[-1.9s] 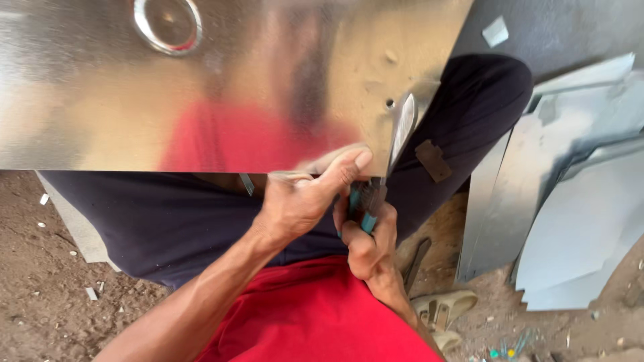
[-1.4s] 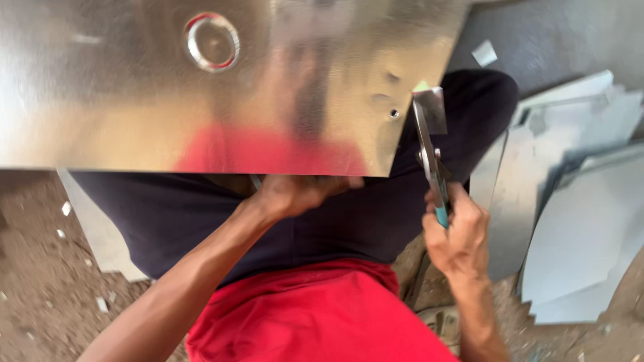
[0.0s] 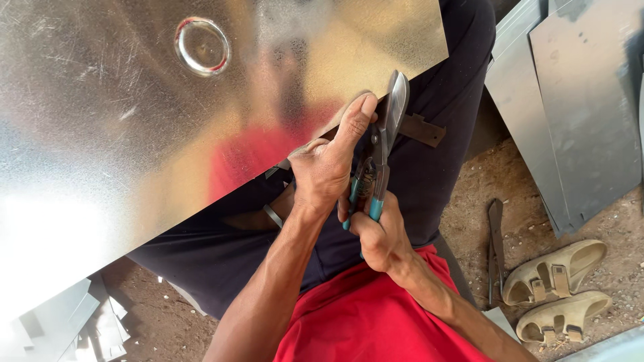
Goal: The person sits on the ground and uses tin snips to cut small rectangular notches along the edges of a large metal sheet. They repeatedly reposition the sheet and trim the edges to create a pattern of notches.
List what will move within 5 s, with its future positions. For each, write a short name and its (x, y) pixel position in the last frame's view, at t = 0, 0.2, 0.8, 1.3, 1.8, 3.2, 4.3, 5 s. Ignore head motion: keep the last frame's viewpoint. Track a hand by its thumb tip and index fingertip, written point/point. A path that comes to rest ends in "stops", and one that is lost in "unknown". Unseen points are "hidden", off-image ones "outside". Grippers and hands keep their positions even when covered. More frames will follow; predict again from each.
large shiny metal sheet: (181, 111) (190, 103) (134, 183) (108, 208) (116, 202) (150, 163) (151, 157) (130, 168)
teal-handled tin snips: (380, 156) (388, 150) (363, 198) (278, 200) (292, 196) (335, 180) (326, 181) (323, 163)
small rectangular metal offcut: hidden hidden hidden hidden (189, 262) (283, 168) hidden hidden
left hand: (369, 104)/(368, 96) (376, 101)/(376, 92) (179, 249)/(178, 238) (174, 261)/(159, 241) (190, 266)/(180, 253) (272, 148)/(286, 131) (196, 187)/(208, 168) (187, 168)/(189, 141)
right hand: (358, 219)/(347, 217) (362, 212)/(350, 209) (404, 241)/(373, 209) (315, 231)/(305, 212) (328, 214)/(331, 206) (338, 245)/(330, 231) (356, 244)/(347, 230) (339, 216)/(331, 205)

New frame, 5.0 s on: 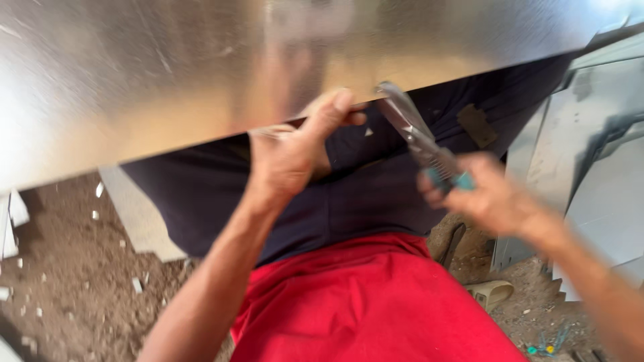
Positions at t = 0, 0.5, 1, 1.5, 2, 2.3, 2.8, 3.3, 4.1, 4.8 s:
large shiny metal sheet: (262, 62) (261, 44) (283, 49) (265, 44) (97, 96) (61, 120) (76, 133) (127, 127) (132, 120) (85, 198)
teal-handled tin snips: (424, 144) (394, 138) (441, 175) (411, 163) (377, 167) (341, 151) (331, 128) (366, 155) (414, 168) (403, 208)
left hand: (344, 91)/(334, 63) (420, 85)/(416, 72) (453, 82)/(444, 68) (108, 161)/(118, 108) (153, 125)/(159, 109) (125, 158)/(147, 134) (139, 161)/(166, 139) (298, 121)/(308, 106) (350, 78)/(351, 61) (239, 230)/(214, 212)
right hand: (424, 199)/(409, 186) (365, 193)/(364, 191) (435, 224)/(428, 213) (404, 218)/(394, 211) (368, 227)/(357, 222) (343, 221)/(317, 197) (334, 185)/(323, 175) (342, 229)/(323, 202) (431, 208)/(438, 191) (345, 132)/(343, 111)

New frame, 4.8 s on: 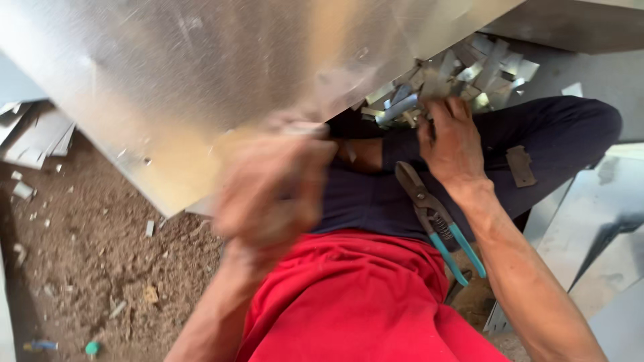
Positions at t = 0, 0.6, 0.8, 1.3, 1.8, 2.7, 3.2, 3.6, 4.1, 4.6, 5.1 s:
large shiny metal sheet: (231, 75) (293, 68) (405, 57) (407, 27) (401, 19) (392, 27) (464, 35) (491, 52) (491, 59) (380, 1) outside
teal-handled tin snips: (432, 213) (432, 213) (432, 213) (432, 213) (432, 213) (432, 213) (485, 279) (504, 220) (495, 217) (441, 191) (388, 137)
small brown notched template: (520, 166) (528, 167) (529, 160) hidden hidden (463, 111) stops
left hand: (331, 149)/(319, 124) (252, 161)/(239, 174) (429, 154)/(424, 161) (477, 135)/(469, 150) (470, 132)/(460, 152) (427, 125)/(422, 127) (557, 149)/(542, 149) (566, 151)/(560, 152) (574, 152)/(567, 149) (283, 24)/(282, 31) (274, 82)/(285, 81)
right hand: (419, 118)/(422, 98) (540, 175)/(573, 164) (554, 170)/(576, 159) (588, 144)/(580, 142) (559, 198)/(549, 195) (505, 237)/(523, 213) (492, 285)/(488, 269) (515, 273)/(493, 241) (498, 263)/(482, 252) (454, 243)/(437, 220) (393, 192)/(367, 157)

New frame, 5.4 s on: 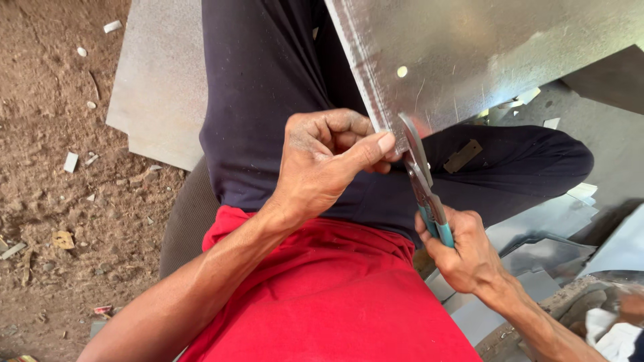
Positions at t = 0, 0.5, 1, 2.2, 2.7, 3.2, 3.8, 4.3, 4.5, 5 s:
large shiny metal sheet: (463, 55) (496, 63) (497, 59) (414, 34) (464, 42) (548, 109) (536, 117) (466, 87) (400, 51) (403, 51)
teal-handled tin snips: (423, 186) (458, 186) (459, 186) (424, 155) (481, 158) (566, 238) (574, 231) (526, 215) (450, 197) (477, 143)
narrow folded metal strip: hidden (421, 148) (404, 164) hidden hidden hidden hidden hidden hidden hidden
left hand: (386, 138)/(388, 141) (422, 168)/(421, 172) (415, 178)/(413, 174) (318, 126)/(329, 91) (387, 89)/(387, 101) (589, 195)/(582, 187) (570, 199)/(561, 191) (458, 154)/(450, 150) (406, 131)/(370, 139) (394, 106)/(396, 100)
right hand: (431, 240)/(420, 231) (452, 245)/(439, 225) (456, 238)/(452, 231) (467, 196)/(444, 172) (502, 209)/(467, 186) (485, 278)/(480, 234) (499, 262)/(492, 242) (494, 248)/(490, 238) (446, 239)/(441, 237) (500, 204)/(467, 175)

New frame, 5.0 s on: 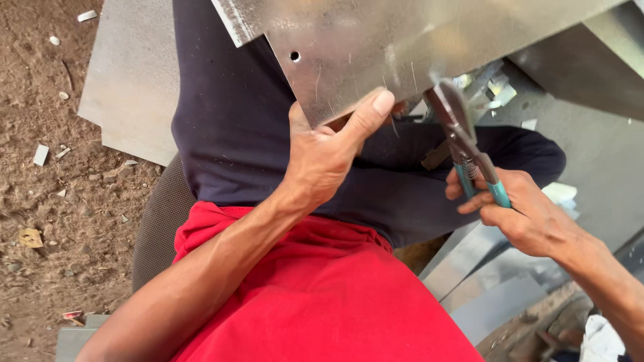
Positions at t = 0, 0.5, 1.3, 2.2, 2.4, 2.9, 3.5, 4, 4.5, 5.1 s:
large shiny metal sheet: (392, 45) (415, 59) (418, 61) (420, 68) (400, 73) (454, 81) (445, 76) (467, 71) (531, 12) outside
teal-handled tin snips: (466, 149) (479, 143) (457, 150) (415, 186) (408, 174) (405, 191) (442, 212) (450, 258) (527, 261) (527, 261)
left hand: (381, 104)/(384, 98) (391, 111)/(396, 100) (388, 114)/(392, 115) (397, 118)/(396, 116) (393, 118)/(392, 116) (375, 129)/(368, 124) (487, 125)/(447, 145) (462, 159)/(449, 142) (424, 177)/(423, 165) outside
right hand: (487, 212)/(454, 181) (514, 193)/(502, 183) (455, 190)/(447, 175) (405, 257)/(393, 216) (392, 243)/(383, 221) (412, 248)/(397, 223) (440, 243)/(440, 241) (444, 293)/(458, 288) (444, 222)/(443, 204) (456, 176)/(439, 179)

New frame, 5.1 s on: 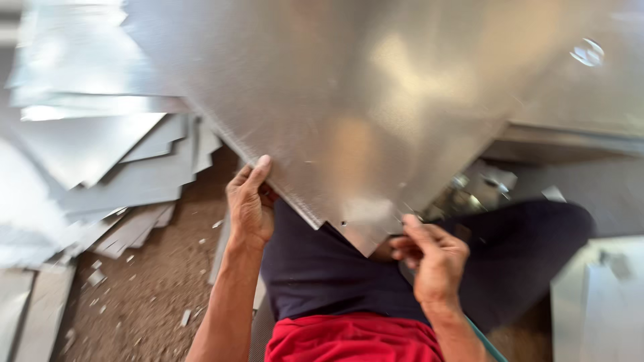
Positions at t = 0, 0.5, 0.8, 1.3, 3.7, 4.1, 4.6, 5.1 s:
large shiny metal sheet: (352, 101) (416, 67) (485, 25) outside hidden hidden hidden hidden
small brown notched template: (465, 223) (465, 223) (465, 223) (465, 223) (465, 223) (465, 223) (465, 223) (459, 286)
large shiny metal sheet: (584, 75) (584, 75) (584, 75) (584, 75) outside outside (442, 109) (411, 162)
left hand: (259, 161)/(262, 163) (324, 171)/(328, 175) (400, 135)/(403, 147) outside outside outside (458, 188)/(518, 183) (420, 255)/(491, 239)
right hand: (418, 223)/(410, 230) (469, 258)/(461, 254) (614, 205)/(602, 210) outside unknown

